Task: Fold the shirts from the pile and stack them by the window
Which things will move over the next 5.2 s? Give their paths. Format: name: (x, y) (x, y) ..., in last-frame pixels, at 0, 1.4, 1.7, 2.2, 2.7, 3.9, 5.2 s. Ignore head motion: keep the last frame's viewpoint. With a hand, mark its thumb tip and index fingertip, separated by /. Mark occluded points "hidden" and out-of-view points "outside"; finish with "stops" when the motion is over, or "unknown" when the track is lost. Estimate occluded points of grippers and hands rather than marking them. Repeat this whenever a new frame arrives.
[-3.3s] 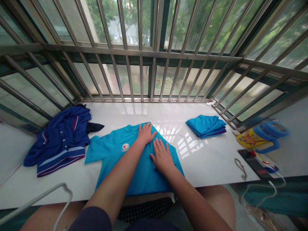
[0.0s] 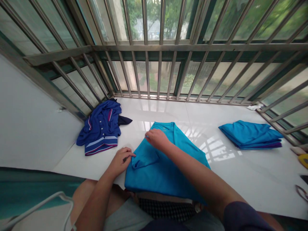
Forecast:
turquoise T-shirt with white print: (163, 162) (166, 161) (166, 160) (171, 166) (169, 170) (168, 165) (171, 171)
left hand: (131, 156)/(136, 157) (153, 133)/(151, 132) (157, 124)/(153, 125) (151, 142)/(151, 142) (154, 158)/(155, 153) (151, 134)/(149, 132) (156, 162)/(155, 149)
right hand: (147, 138)/(147, 136) (179, 144)/(177, 144) (173, 123)/(176, 124) (186, 143)/(184, 141) (183, 161)/(180, 153) (187, 138)/(186, 132) (184, 166)/(183, 151)

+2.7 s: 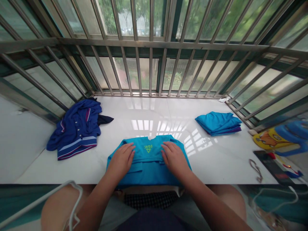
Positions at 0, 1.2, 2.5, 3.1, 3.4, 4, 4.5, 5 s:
turquoise T-shirt with white print: (149, 162) (151, 158) (153, 163) (155, 148) (156, 148) (156, 148) (156, 149) (157, 145)
left hand: (135, 152)/(136, 148) (133, 130)/(131, 129) (138, 157)/(138, 144) (142, 136)/(141, 126) (140, 142)/(140, 136) (136, 140)/(139, 140) (135, 136)/(137, 136) (131, 125)/(130, 124)
right hand: (162, 151)/(160, 145) (167, 131)/(167, 125) (164, 157)/(163, 143) (172, 124)/(171, 119) (183, 124)/(186, 123) (182, 121)/(183, 120) (181, 121)/(181, 118) (179, 121)/(178, 120)

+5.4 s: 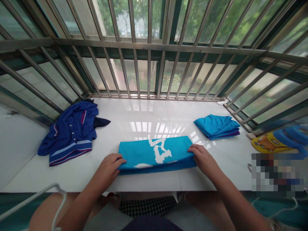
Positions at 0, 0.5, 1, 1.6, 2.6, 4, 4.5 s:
turquoise T-shirt with white print: (156, 155) (156, 158) (178, 160) (159, 168) (216, 117) (226, 126) (226, 126)
dark blue polo shirt with striped collar: (70, 132) (70, 132) (70, 132) (70, 132) (70, 132) (146, 168) (179, 205)
left hand: (117, 166)/(126, 160) (128, 160)/(130, 153) (122, 158)/(123, 153) (125, 161)/(127, 155) (126, 159)/(126, 155) (147, 163)/(153, 148) (188, 190)/(186, 184)
right hand: (193, 154)/(186, 151) (186, 153)/(191, 149) (205, 151)/(209, 148) (139, 194)/(138, 176) (231, 103)/(228, 110) (174, 177)/(166, 170) (221, 196)/(205, 177)

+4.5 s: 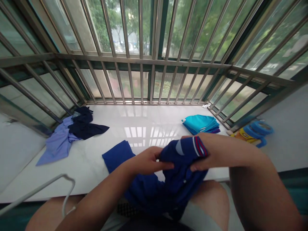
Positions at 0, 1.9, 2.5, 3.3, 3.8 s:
dark blue polo shirt with striped collar: (166, 180) (154, 163) (147, 154) stops
left hand: (173, 169)/(172, 167) (94, 131)/(93, 132) (134, 152)/(133, 146) (124, 196)/(119, 206) (136, 162)/(135, 155)
right hand: (194, 168)/(184, 158) (206, 125)/(206, 128) (163, 151)/(164, 142) (187, 178)/(187, 183) (161, 160)/(160, 153)

